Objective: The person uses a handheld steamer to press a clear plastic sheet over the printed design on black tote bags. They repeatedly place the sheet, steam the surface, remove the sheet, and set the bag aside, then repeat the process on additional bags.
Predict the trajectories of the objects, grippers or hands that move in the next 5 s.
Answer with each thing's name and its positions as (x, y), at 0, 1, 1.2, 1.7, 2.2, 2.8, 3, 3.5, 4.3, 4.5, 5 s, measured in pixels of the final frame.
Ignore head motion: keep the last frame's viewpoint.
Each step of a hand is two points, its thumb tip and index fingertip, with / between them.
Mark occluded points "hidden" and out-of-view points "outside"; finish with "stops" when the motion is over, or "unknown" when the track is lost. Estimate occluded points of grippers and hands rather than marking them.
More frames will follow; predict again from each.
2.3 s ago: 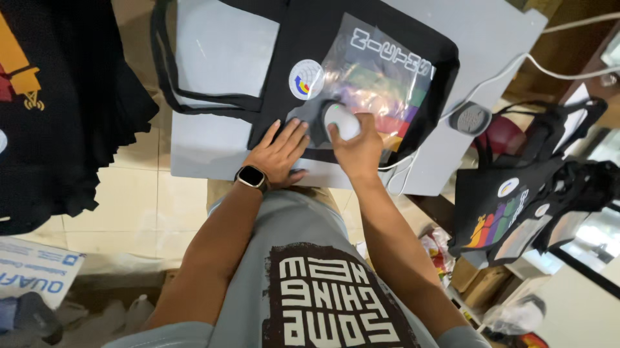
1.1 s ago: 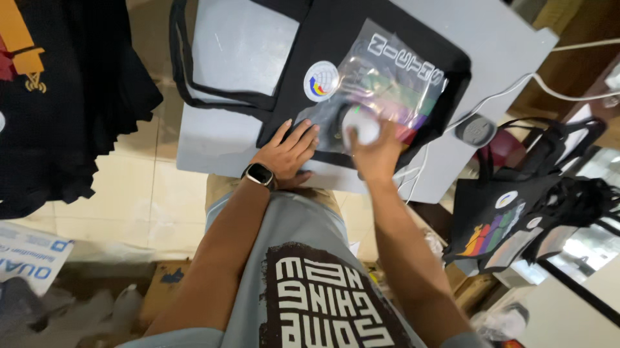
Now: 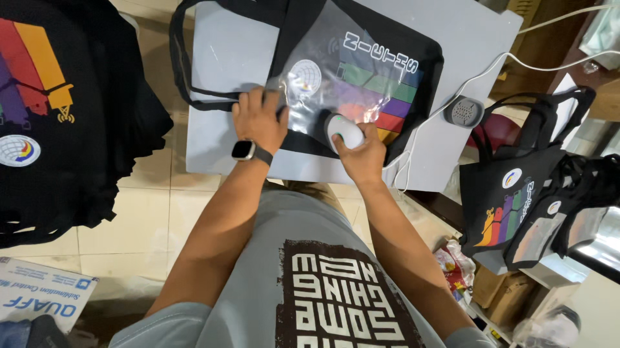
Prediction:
white handheld steamer: (343, 130) (333, 80) (357, 65) (325, 52) (322, 51) (357, 44) (329, 83) (318, 77) (316, 96) (394, 72) (360, 66)
clear plastic sheet: (334, 72) (323, 77) (326, 67) (324, 64) (323, 59) (326, 64) (327, 61) (325, 58) (332, 56) (333, 63) (334, 53)
left hand: (286, 109)/(275, 94) (277, 105)/(274, 97) (275, 100)/(270, 92) (274, 99)/(266, 91) (274, 98)/(268, 92) (277, 97)/(270, 93) (279, 99)/(270, 93) (277, 98)/(267, 92) (283, 100)/(272, 91) stops
right hand: (337, 137)/(357, 129) (325, 83)/(345, 70) (348, 69)/(369, 56) (316, 55)/(339, 43) (314, 50)/(336, 47) (351, 38)/(375, 38) (322, 85)/(347, 71) (311, 81)/(332, 69) (312, 99)/(332, 92) (388, 68)/(411, 66) (355, 66)/(378, 59)

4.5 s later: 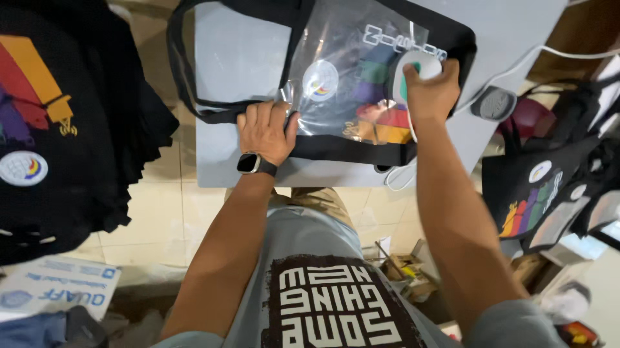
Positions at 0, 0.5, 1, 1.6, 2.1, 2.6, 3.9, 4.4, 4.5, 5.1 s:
white handheld steamer: (417, 71) (380, 67) (437, 150) (422, 165) (426, 167) (379, 110) (397, 100) (383, 106) (411, 86) (425, 83)
clear plastic sheet: (351, 70) (352, 59) (354, 71) (347, 80) (390, 91) (398, 84) stops
left hand: (299, 114)/(285, 106) (301, 112)/(285, 104) (289, 109)/(287, 107) (286, 129)/(258, 101) (329, 137)/(330, 104) (338, 138)/(343, 112) (345, 138)/(351, 112) stops
right hand: (410, 67)/(436, 64) (373, 67)/(399, 58) (430, 150)/(454, 151) (414, 165)/(436, 165) (415, 167)/(439, 165) (366, 113)/(384, 108) (388, 102)/(408, 98) (373, 113)/(393, 105) (402, 88)/(426, 81) (419, 80)/(442, 77)

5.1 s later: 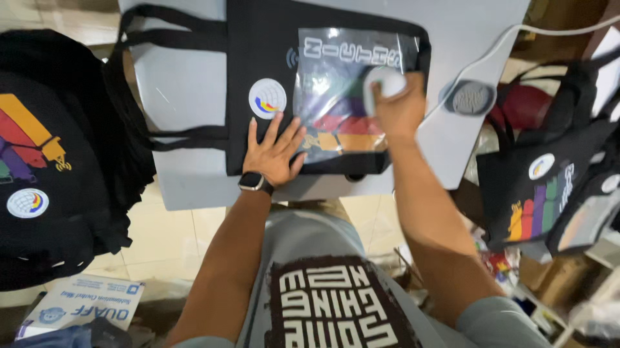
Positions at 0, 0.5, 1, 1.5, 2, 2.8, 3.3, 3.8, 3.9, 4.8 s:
white handheld steamer: (384, 86) (345, 99) (327, 120) (358, 124) (356, 133) (502, 135) (479, 97) (490, 106) stops
clear plastic sheet: (351, 92) (351, 92) (351, 92) (351, 92) (351, 92) (351, 92) (340, 88) (336, 92) (337, 110) (412, 134)
black printed tote bag: (322, 91) (322, 91) (322, 91) (322, 91) (322, 91) (322, 91) (322, 91) (322, 91) (322, 91) (263, 102)
left hand: (305, 154)/(307, 128) (305, 151)/(305, 124) (305, 151)/(304, 124) (305, 152)/(306, 126) (306, 153)/(306, 127) (301, 143)/(302, 126) (297, 146)/(266, 125) (284, 150)/(275, 143) (283, 156)/(273, 148) (181, 170)/(157, 166)
right hand: (377, 84)/(400, 78) (336, 108)/(359, 98) (319, 128)/(339, 115) (353, 125)/(374, 117) (348, 133)/(369, 126) (487, 145)/(514, 129) (473, 110)/(483, 84) (377, 153)/(376, 149) (383, 159)/(384, 158) (399, 189)/(415, 188)

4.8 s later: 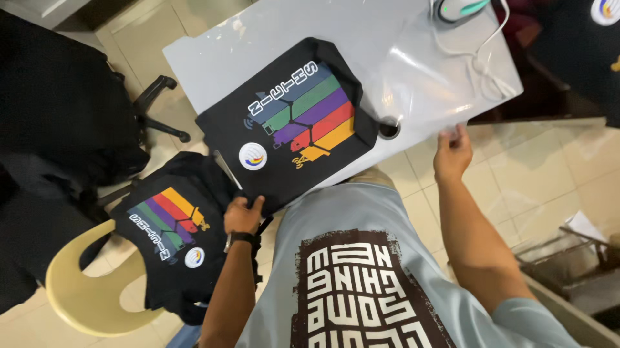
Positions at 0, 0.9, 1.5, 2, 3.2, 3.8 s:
black printed tote bag: (289, 124) (298, 134) (305, 127) (309, 126) (293, 139) (120, 247)
left hand: (260, 197)/(247, 202) (298, 76)/(330, 57) (323, 29)/(323, 5) (261, 29)/(230, 21) (256, 213)/(246, 212) (171, 331)/(167, 339)
right hand: (444, 132)/(463, 123) (373, 134)/(367, 118) (380, 127)/(379, 136) (379, 131)/(380, 133) (325, 143)/(332, 134) (107, 210)/(110, 199)

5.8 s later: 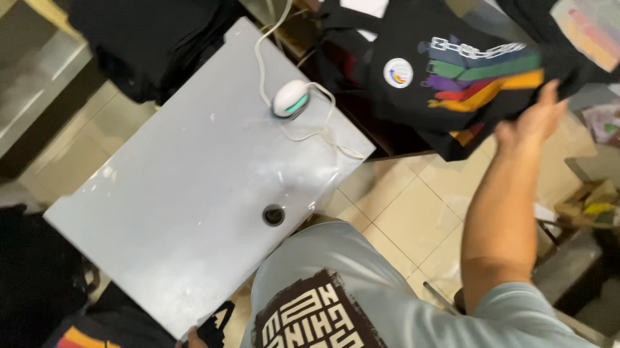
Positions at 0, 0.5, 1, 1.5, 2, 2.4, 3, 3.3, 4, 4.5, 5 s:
black printed tote bag: (465, 72) (368, 126) (286, 172) (214, 211) (193, 217) (208, 215) (204, 227) (198, 234) (216, 205) stops

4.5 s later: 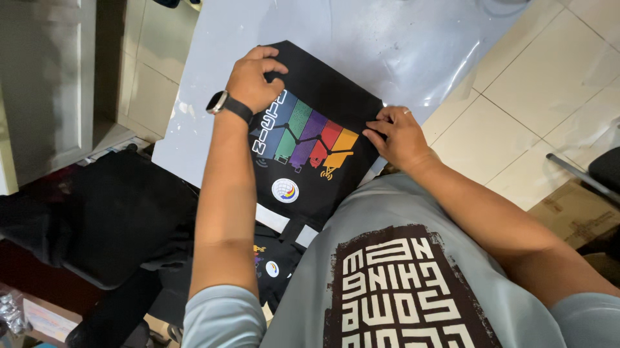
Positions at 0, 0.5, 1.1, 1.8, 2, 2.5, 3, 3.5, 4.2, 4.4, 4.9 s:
black printed tote bag: (305, 137) (307, 134) (304, 132) (311, 125) (304, 128) (298, 132) (293, 144) (292, 154) (295, 153) (301, 152) (290, 145)
left hand: (277, 80)/(288, 71) (281, 59)/(294, 59) (281, 72)/(298, 69) (298, 48)/(285, 20) (326, 90)/(299, 70) (348, 132)/(327, 95) (340, 143)/(320, 106) (285, 111)/(287, 98) (281, 76)/(282, 81) (282, 70)/(280, 62) (346, 131)/(318, 101)
right hand: (367, 131)/(368, 123) (369, 130)/(366, 122) (357, 134)/(358, 129) (385, 108)/(386, 109) (392, 96)/(390, 100) (371, 117)/(372, 105) (357, 125)/(361, 102) (364, 151)/(359, 137) (374, 131)/(371, 132) (381, 125)/(380, 121) (374, 115)/(377, 113)

